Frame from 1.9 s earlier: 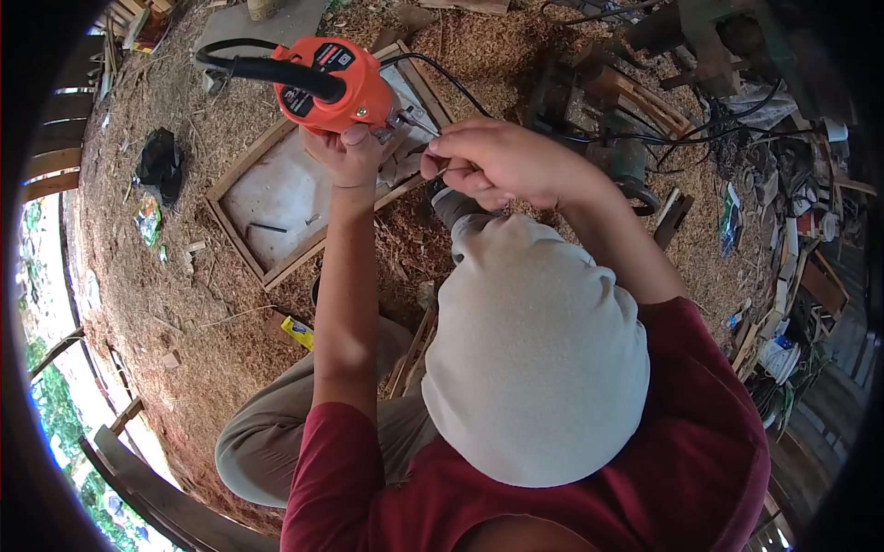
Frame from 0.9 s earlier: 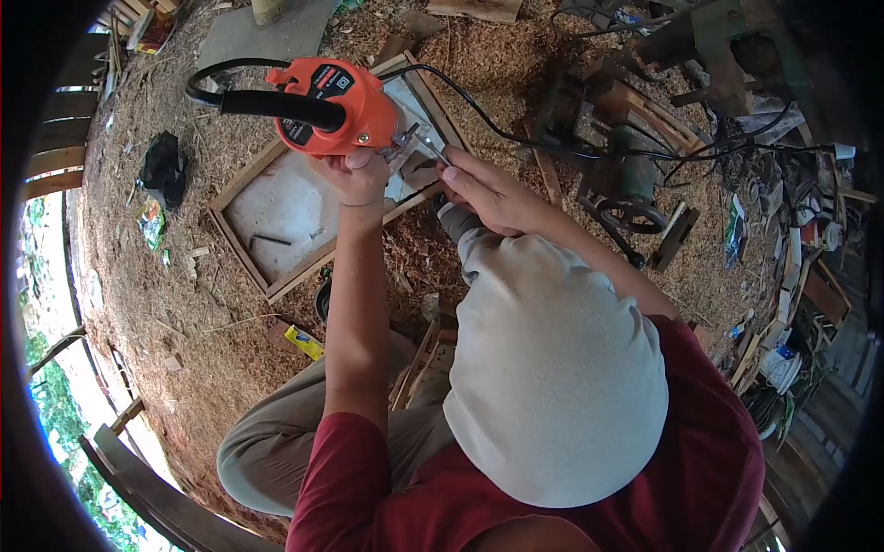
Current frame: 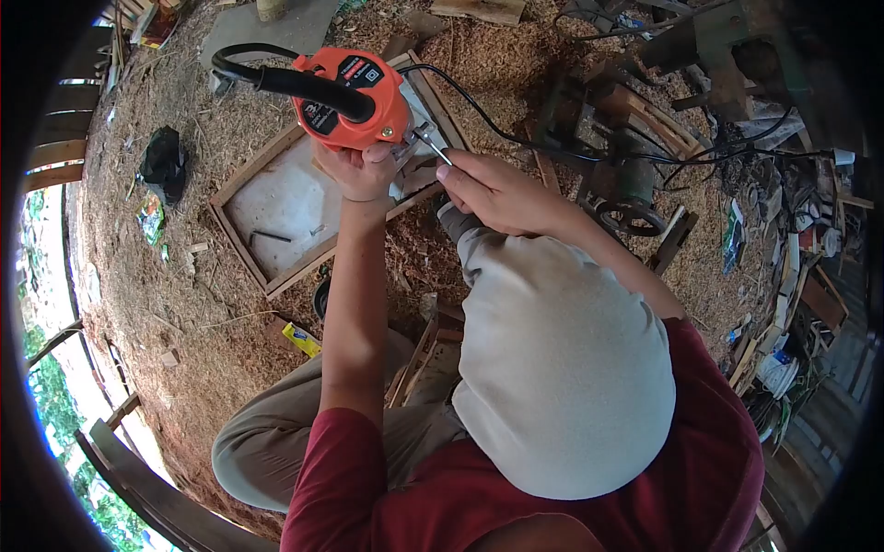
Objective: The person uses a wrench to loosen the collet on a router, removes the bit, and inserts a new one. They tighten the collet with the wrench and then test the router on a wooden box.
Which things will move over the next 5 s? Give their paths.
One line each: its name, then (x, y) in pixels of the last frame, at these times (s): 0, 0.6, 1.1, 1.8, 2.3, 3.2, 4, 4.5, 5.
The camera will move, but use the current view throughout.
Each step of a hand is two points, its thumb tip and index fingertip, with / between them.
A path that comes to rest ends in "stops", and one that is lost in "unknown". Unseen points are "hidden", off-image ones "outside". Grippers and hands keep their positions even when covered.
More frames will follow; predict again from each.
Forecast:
orange trim router: (354, 102) (368, 98) (362, 102) (345, 104) (350, 99) (348, 102) (333, 103) (354, 94) (360, 91)
small silver wrench: (434, 148) (441, 143) (492, 102) (440, 79) (445, 74) (456, 78) (456, 78) (520, 40) (473, 9)
left hand: (386, 154)/(337, 93) (387, 153)/(355, 81) (377, 149)/(332, 86) (356, 153)/(338, 65) (367, 135)/(326, 63) (335, 151)/(310, 67) (331, 144)/(332, 78) (369, 142)/(349, 95) (383, 132)/(356, 92)
right hand: (441, 171)/(459, 192) (453, 166)/(461, 193) (491, 121)/(492, 152) (420, 139)/(441, 98) (420, 137)/(450, 99) (417, 141)/(450, 110) (422, 138)/(457, 110) (459, 90)/(485, 62) (397, 53)/(425, 56)

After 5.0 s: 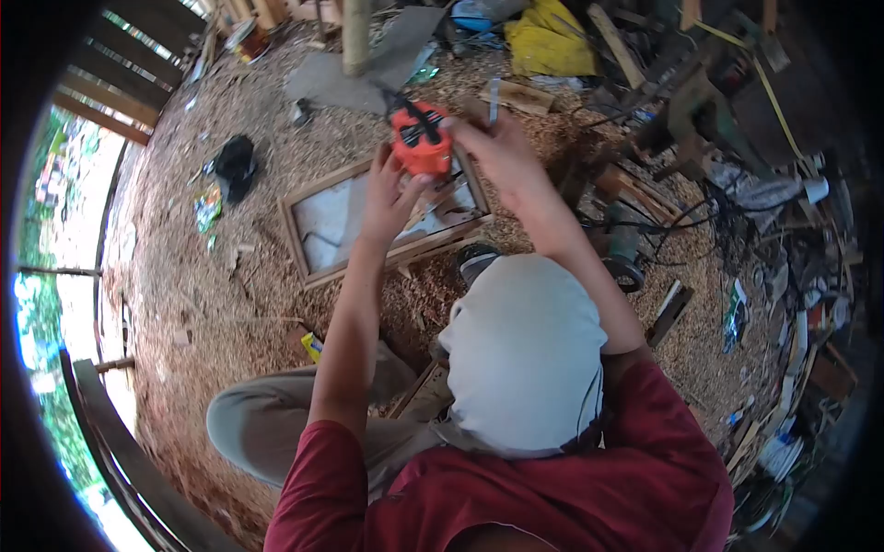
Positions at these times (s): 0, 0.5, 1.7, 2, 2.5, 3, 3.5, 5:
orange trim router: (421, 144) (420, 148) (428, 146) (427, 144) (426, 145) (426, 142) (423, 146) (437, 134)
black hex key: (322, 239) (326, 240) (418, 218) (425, 211) (429, 196) (430, 194) (430, 199) (432, 186)
left hand: (430, 174)/(417, 145) (313, 243)/(318, 231) (411, 223)/(418, 217) (418, 213)/(419, 208) (427, 200)/(425, 203) (433, 201)/(430, 204) (434, 206)/(428, 207) (434, 191)/(415, 178)
right hand: (447, 124)/(463, 129) (448, 119)/(464, 132) (449, 124)/(465, 123) (447, 122)/(469, 131) (448, 123)/(469, 124) (448, 124)/(460, 126) (443, 125)/(461, 130) (466, 108)/(453, 119)

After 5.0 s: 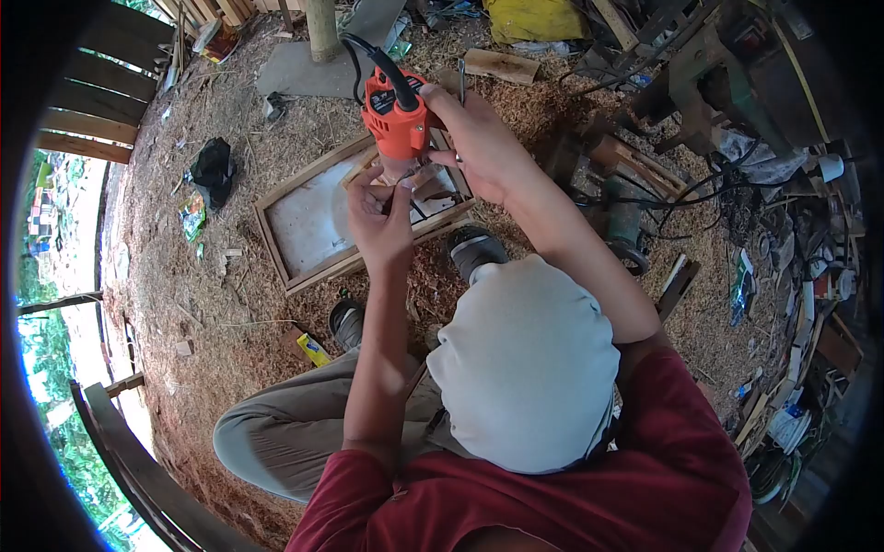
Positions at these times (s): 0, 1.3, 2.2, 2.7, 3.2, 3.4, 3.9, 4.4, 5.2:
orange trim router: (398, 121) (384, 130) (362, 140) (354, 140) (368, 132) (368, 132) (382, 127) (378, 117) (380, 129)
small silver wrench: (461, 80) (448, 78) (425, 82) (456, 116) (460, 117) (461, 115) (532, 102) (657, 45) (347, 46)
left hand: (405, 183)/(383, 171) (413, 167)/(374, 132) (406, 150)/(364, 130) (410, 145)/(364, 128) (423, 144)/(373, 123) (417, 141)/(386, 129) (423, 146)/(357, 126) (417, 135)/(361, 131) (425, 147)/(367, 136)
right hand: (428, 87)/(417, 101) (396, 113)/(425, 116) (374, 133)/(407, 127) (425, 156)/(448, 147) (432, 159)/(455, 145) (435, 157)/(460, 145) (494, 139)/(516, 134) (571, 104)/(598, 131) (377, 159)/(385, 77)

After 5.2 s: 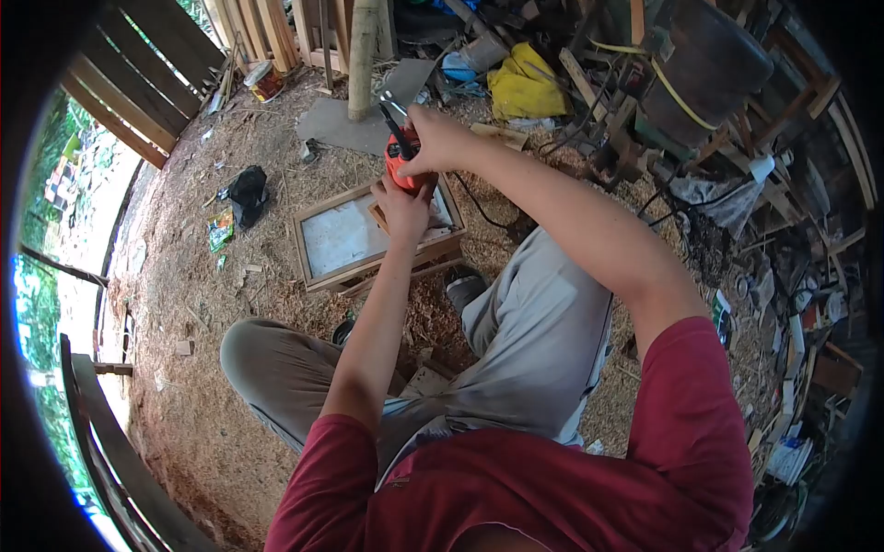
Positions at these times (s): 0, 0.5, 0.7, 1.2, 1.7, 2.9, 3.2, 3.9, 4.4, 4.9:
small silver wrench: (394, 105) (402, 103) (410, 101) (406, 101) (396, 104) (384, 113) stops
left hand: (432, 182)/(394, 171) (410, 201)/(402, 169) (407, 198)/(392, 168) (406, 205)/(403, 199) (429, 204)/(396, 181) (427, 203)/(393, 183) (405, 212)/(393, 195) (412, 211)/(393, 198) (401, 196)/(404, 190) (396, 192)/(394, 189)

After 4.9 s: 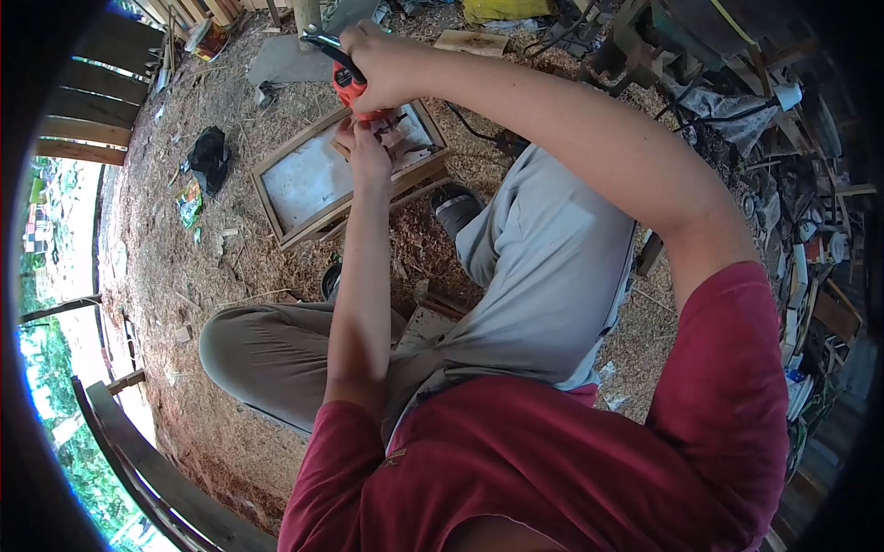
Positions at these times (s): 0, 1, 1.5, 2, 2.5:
orange trim router: (359, 95) (365, 101) (364, 99) (366, 89) (392, 76)
small silver wrench: (322, 37) (333, 33) (342, 27) (364, 11) (462, 88)
left hand: (357, 119)/(356, 114) (386, 106)/(351, 96) (360, 101)/(341, 97) (372, 93)/(343, 89) (402, 84)/(372, 80)
right hand: (361, 105)/(351, 53) (332, 103)/(363, 62) (314, 79)/(368, 83) (333, 18)/(341, 56) (465, 96)/(468, 119)

